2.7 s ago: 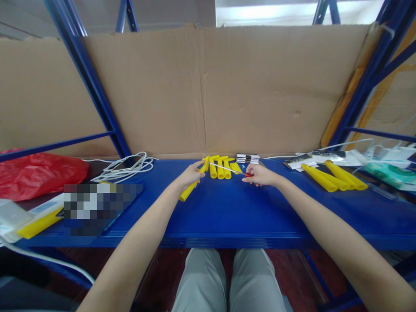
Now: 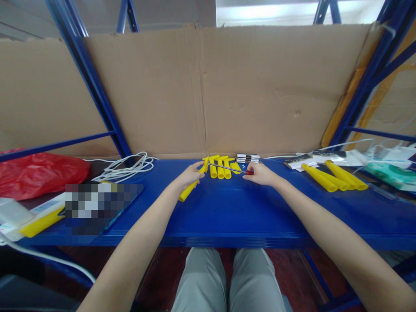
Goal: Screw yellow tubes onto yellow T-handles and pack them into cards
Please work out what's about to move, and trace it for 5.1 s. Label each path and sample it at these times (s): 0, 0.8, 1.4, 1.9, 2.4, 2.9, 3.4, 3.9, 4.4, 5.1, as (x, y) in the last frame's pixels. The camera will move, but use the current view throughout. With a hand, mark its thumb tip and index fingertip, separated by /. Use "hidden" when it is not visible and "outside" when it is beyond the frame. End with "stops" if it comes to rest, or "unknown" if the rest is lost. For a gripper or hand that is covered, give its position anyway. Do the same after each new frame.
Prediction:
yellow T-handle scraper: (194, 181) (196, 178) (209, 182) (214, 184) (215, 184) (210, 180) (207, 181) (208, 182) (211, 184) (236, 171)
red-handled screwdriver: (239, 172) (236, 182) stops
left hand: (203, 175)/(204, 162) (206, 171)/(205, 156) (222, 176)/(220, 159) (227, 180)/(228, 164) (227, 180)/(229, 163) (220, 173)/(218, 157) (217, 171)/(212, 155) (218, 172)/(214, 156) (223, 174)/(219, 159) (245, 163)/(248, 158)
right hand: (244, 176)/(248, 175) (245, 184)/(246, 183) (237, 172)/(235, 171) (235, 166)/(235, 168) (232, 166)/(235, 168) (237, 166)/(237, 167) (259, 168)/(259, 172) (260, 169)/(259, 173) (262, 166)/(260, 169) (255, 160)/(254, 157)

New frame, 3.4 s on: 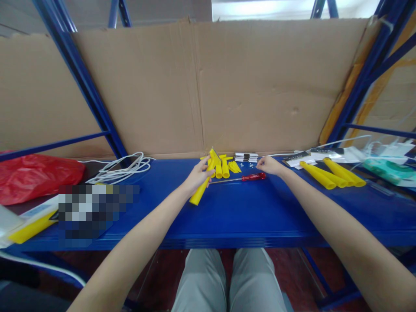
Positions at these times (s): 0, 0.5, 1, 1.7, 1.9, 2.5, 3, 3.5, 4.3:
yellow T-handle scraper: (205, 180) (206, 181) (209, 184) (235, 170) (233, 171) (219, 158) (211, 173) stops
metal scraper blade: hidden hidden hidden hidden hidden hidden (236, 163) (238, 167) (246, 157)
left hand: (215, 170)/(210, 155) (216, 172)/(212, 155) (221, 174)/(217, 158) (243, 161)/(247, 157) (242, 162)/(246, 159) (216, 163)/(228, 151) (218, 175)/(231, 166) (219, 177)/(232, 169) (219, 178)/(231, 171)
right hand: (258, 167)/(257, 170) (258, 168)/(257, 172) (261, 164)/(259, 167) (254, 158)/(253, 155) (254, 159)/(252, 157) (250, 169)/(239, 170) (246, 171)/(238, 167) (244, 169)/(239, 167) (248, 158)/(248, 159)

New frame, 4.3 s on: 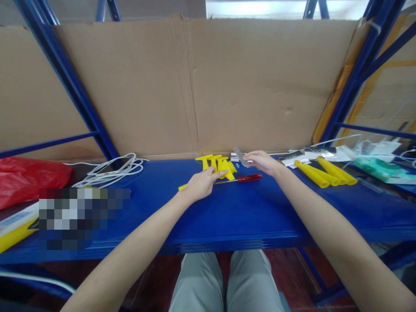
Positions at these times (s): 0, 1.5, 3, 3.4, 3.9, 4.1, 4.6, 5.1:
metal scraper blade: (241, 157) (257, 164) (256, 164) (258, 163) (257, 163) (257, 163) (257, 163) hidden
right hand: (243, 158)/(243, 160) (258, 162)/(262, 165) (255, 167)/(261, 166) (255, 167)/(263, 166) (254, 167)/(262, 166) (254, 168)/(262, 166) (255, 167)/(262, 167) (249, 156)/(250, 155)

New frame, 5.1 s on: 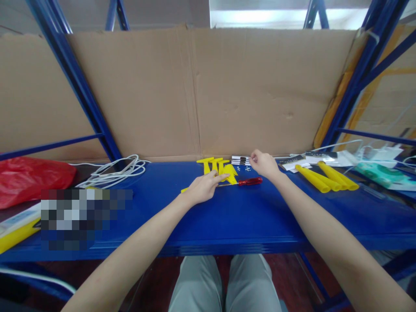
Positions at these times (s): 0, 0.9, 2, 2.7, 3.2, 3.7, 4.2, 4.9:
yellow T-handle scraper: (208, 178) (209, 176) (207, 174) (204, 173) (203, 171) (205, 171) (207, 171) (216, 164)
small yellow clamp plate: (229, 173) (231, 173) (245, 166) (235, 171) stops
left hand: (217, 183)/(228, 176) (216, 181)/(227, 170) (213, 179)/(222, 168) (210, 177)/(219, 166) (209, 175)/(217, 163) (206, 176)/(212, 165) (207, 178)/(214, 165) (211, 173)/(215, 161)
right hand: (250, 159)/(251, 158) (234, 168)/(222, 165) (243, 165)/(242, 165) (238, 173)/(232, 173) (234, 172)/(229, 173) (234, 172)/(230, 171) (222, 172)/(216, 166) (243, 157)/(238, 149)

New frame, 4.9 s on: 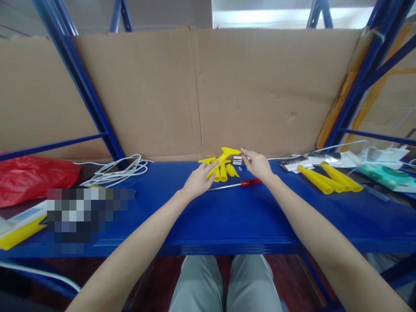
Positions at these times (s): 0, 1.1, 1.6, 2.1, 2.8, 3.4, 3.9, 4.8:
yellow T-handle scraper: (218, 164) (202, 169) (202, 169) stops
yellow T-handle scraper: (313, 179) (313, 179) (313, 179) (322, 180) (268, 158) (228, 170) (227, 173) (236, 186)
black and white packaging card: (296, 164) (296, 164) (296, 164) (296, 164) (259, 147) (218, 161) (215, 162) (221, 163)
left hand: (213, 173)/(217, 161) (201, 178)/(205, 170) (199, 177)/(201, 166) (202, 175)/(203, 160) (205, 173)/(207, 159) (213, 177)/(222, 169) (216, 183)/(223, 172) (221, 179)/(227, 168)
right hand: (245, 157)/(240, 150) (245, 160)/(240, 157) (283, 158)/(285, 154) (291, 171)/(294, 168) (264, 158)/(262, 149) (228, 173)/(222, 161) (226, 173)/(219, 161) (232, 159)/(233, 161)

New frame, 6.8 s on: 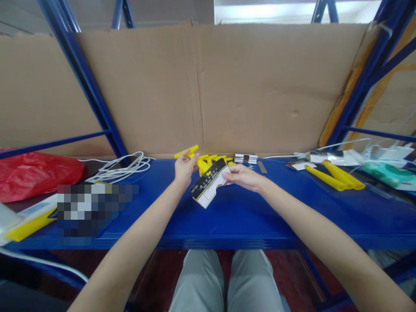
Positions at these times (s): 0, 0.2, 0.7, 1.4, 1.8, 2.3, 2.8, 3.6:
red-handled screwdriver: (235, 182) (235, 182) (235, 182) (235, 182) (235, 182) (235, 182) (235, 183) (243, 169)
yellow T-handle scraper: (188, 156) (188, 160) (193, 166) (205, 173) (204, 178) (198, 178) (192, 178) (193, 184)
black and white packaging card: (211, 182) (208, 179) (245, 152) (243, 157) stops
left hand: (198, 154)/(191, 150) (189, 154)/(182, 151) (191, 158)/(185, 153) (205, 160)/(199, 153) (206, 164)/(197, 154) (204, 166)/(205, 161) (198, 166)/(196, 164) (205, 174)/(204, 173)
right hand: (222, 175)/(219, 176) (221, 172)/(218, 173) (254, 148)/(251, 141) (247, 153)/(246, 153) (246, 155)/(249, 156) (255, 153)/(253, 151) (243, 182)/(244, 183) (248, 172)/(250, 172)

